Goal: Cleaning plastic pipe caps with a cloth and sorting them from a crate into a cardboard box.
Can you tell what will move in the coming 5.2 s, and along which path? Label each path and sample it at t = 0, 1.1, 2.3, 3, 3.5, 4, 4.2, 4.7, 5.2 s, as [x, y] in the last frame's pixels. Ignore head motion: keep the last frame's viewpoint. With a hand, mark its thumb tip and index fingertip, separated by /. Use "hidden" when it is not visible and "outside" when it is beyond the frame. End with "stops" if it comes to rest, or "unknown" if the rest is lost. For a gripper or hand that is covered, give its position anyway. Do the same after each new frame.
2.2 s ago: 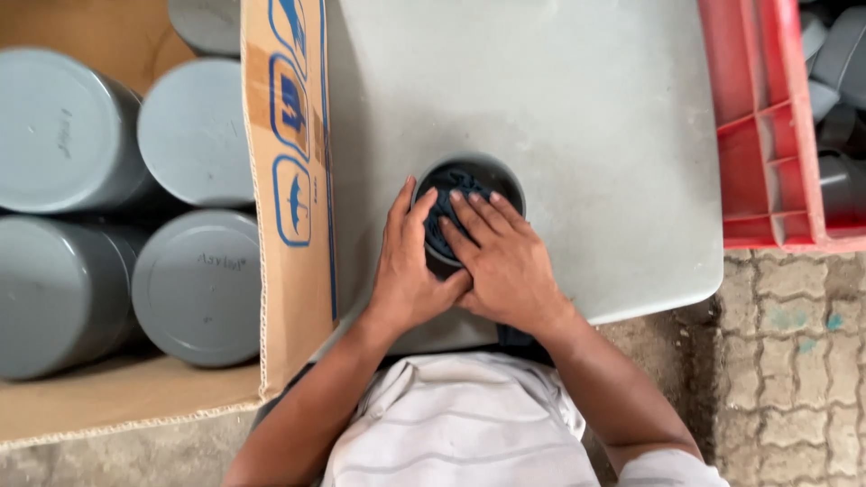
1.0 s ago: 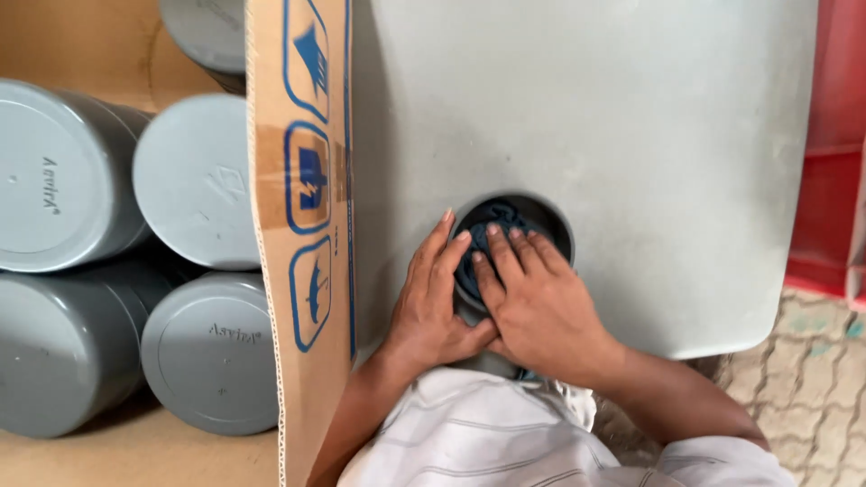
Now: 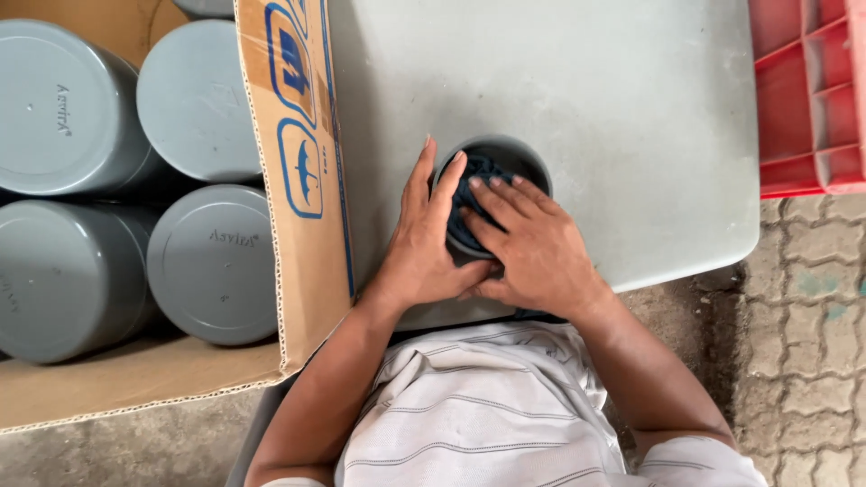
gray plastic pipe cap: [492, 195] [465, 206] [468, 209] [464, 210] [471, 223] [469, 217] [470, 217] [481, 216] [475, 225]
dark blue cloth: [476, 192] [450, 200] [456, 202] [454, 200] [461, 212] [454, 205] [448, 216] [473, 208] [462, 236]
left hand: [494, 262]/[462, 154] [478, 267]/[434, 178] [478, 268]/[439, 180] [478, 272]/[433, 184] [481, 288]/[444, 180] [478, 286]/[435, 177] [476, 282]/[433, 178] [483, 283]/[447, 187] [477, 287]/[457, 187]
right hand: [466, 282]/[461, 210] [456, 273]/[443, 218] [463, 266]/[445, 225] [443, 272]/[449, 213] [456, 289]/[451, 228] [452, 294]/[447, 210] [440, 328]/[445, 240] [442, 323]/[476, 222] [441, 341]/[447, 255]

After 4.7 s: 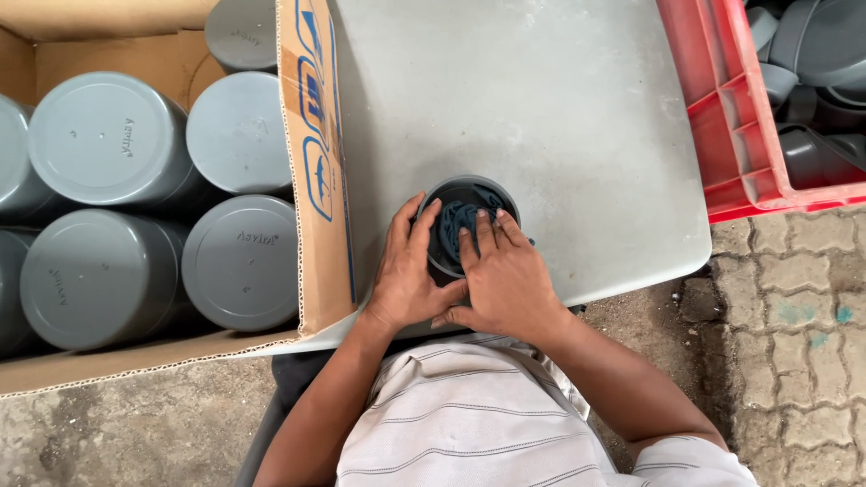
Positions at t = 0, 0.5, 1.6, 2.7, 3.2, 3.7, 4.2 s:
gray plastic pipe cap: [470, 226] [464, 234] [468, 236] [467, 235] [462, 228] [444, 221] [428, 215]
dark blue cloth: [463, 221] [455, 244] [456, 249] [455, 230] [452, 217] [467, 241] [539, 236]
left hand: [472, 284]/[440, 200] [468, 289]/[449, 200] [473, 293]/[452, 204] [455, 293]/[449, 202] [470, 286]/[438, 201] [456, 273]/[416, 202] [472, 271]/[377, 207]
right hand: [437, 322]/[465, 233] [436, 335]/[441, 262] [432, 332]/[442, 251] [422, 299]/[447, 229] [414, 306]/[439, 231] [451, 267]/[481, 264] [451, 274]/[467, 169]

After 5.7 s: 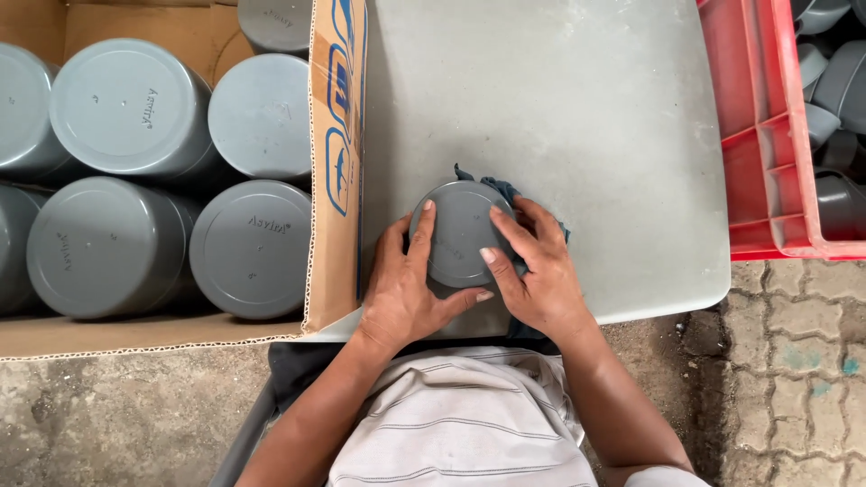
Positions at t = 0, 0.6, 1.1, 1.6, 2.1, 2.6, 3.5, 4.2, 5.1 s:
gray plastic pipe cap: [463, 234] [427, 219] [63, 50] outside outside outside outside outside outside
left hand: [483, 300]/[425, 202] [502, 353]/[321, 163] [120, 199]/outside [155, 30]/outside [249, 26]/outside [271, 42]/outside [269, 35]/outside outside [556, 79]/[579, 19]
right hand: [490, 247]/[495, 208] [516, 315]/[513, 185] [169, 161]/outside [205, 5]/outside [280, 17]/outside outside [317, 31]/outside outside [598, 76]/[612, 34]

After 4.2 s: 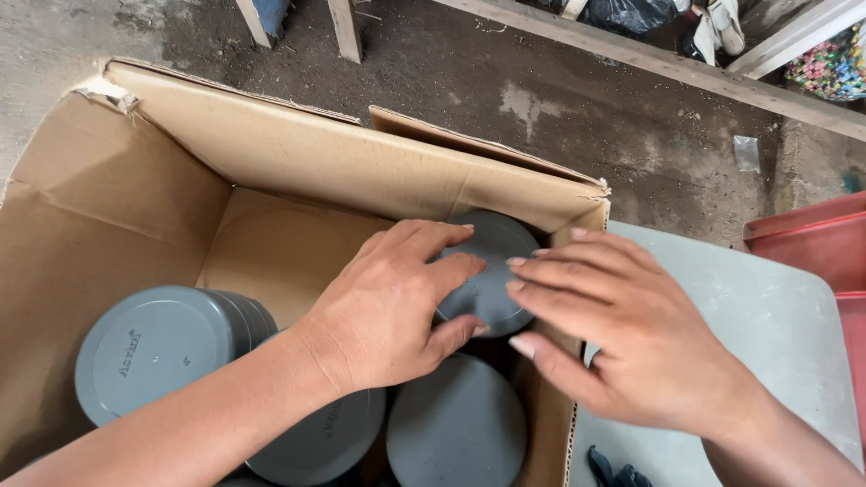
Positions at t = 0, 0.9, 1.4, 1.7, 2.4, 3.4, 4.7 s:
left hand: [472, 327]/[478, 271] outside outside outside outside outside outside
right hand: [514, 342]/[509, 294] outside outside outside outside outside outside

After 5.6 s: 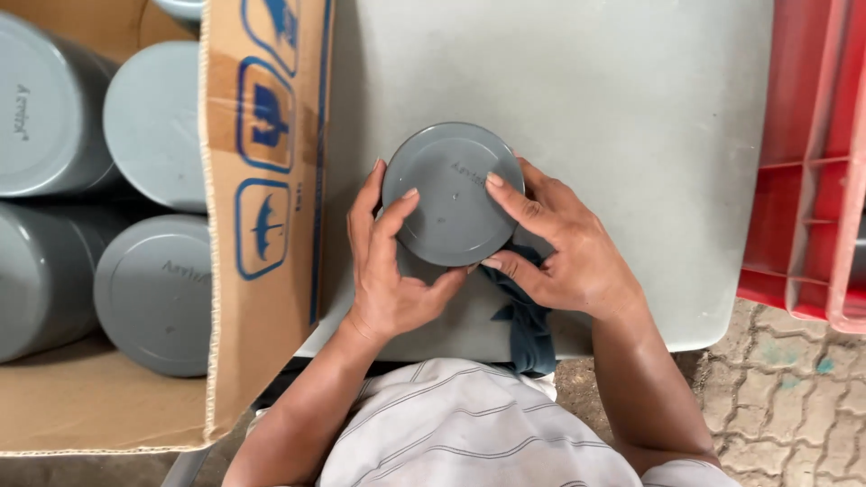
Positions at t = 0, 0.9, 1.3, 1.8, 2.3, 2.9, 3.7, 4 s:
dark blue cloth: [528, 318] [489, 194] [446, 221] [452, 222] [453, 220] [448, 221] [447, 227] [448, 220]
gray plastic pipe cap: [453, 193] [429, 207] [429, 216] [433, 220] [436, 218] [432, 221] [431, 228] [433, 220]
left hand: [465, 262]/[414, 195] [445, 267]/[410, 210] [443, 273]/[408, 215] [448, 277]/[414, 219] [447, 279]/[416, 217] [444, 283]/[414, 220] [444, 284]/[411, 222] [445, 278]/[414, 215]
right hand: [490, 258]/[496, 183] [508, 206]/[503, 164] [456, 232]/[454, 191] stops

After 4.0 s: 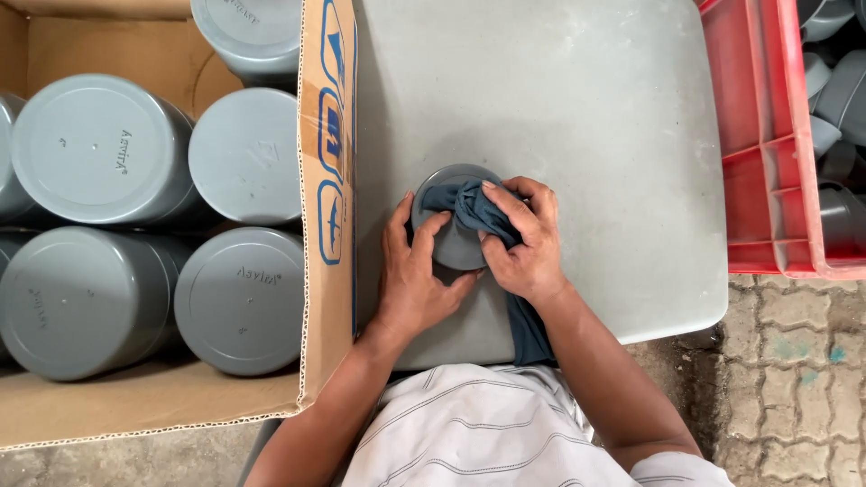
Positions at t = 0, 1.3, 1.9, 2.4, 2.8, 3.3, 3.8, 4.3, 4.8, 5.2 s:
dark blue cloth: [480, 212] [485, 206] [471, 205] [452, 188] [488, 159] [476, 194] [478, 243] [483, 276] [484, 271] [479, 278]
gray plastic pipe cap: [464, 219] [467, 211] [452, 209] [444, 204] [453, 203] [453, 230] [460, 261] [467, 271] stops
left hand: [480, 271]/[448, 215] [482, 264]/[452, 204] [473, 257]/[433, 214] [476, 251]/[439, 228] [482, 260]/[446, 216] [486, 282]/[433, 205] [466, 318]/[447, 229] [482, 333]/[445, 249] [478, 336]/[462, 244] [479, 332]/[462, 236]
right hand: [487, 229]/[486, 185] [474, 228]/[482, 184] [468, 227]/[437, 213] [470, 189]/[441, 197] [498, 164]/[470, 167] [487, 199]/[459, 205] [480, 251]/[482, 246] [484, 272]/[484, 245] [488, 276]/[479, 248] [484, 280]/[472, 256]

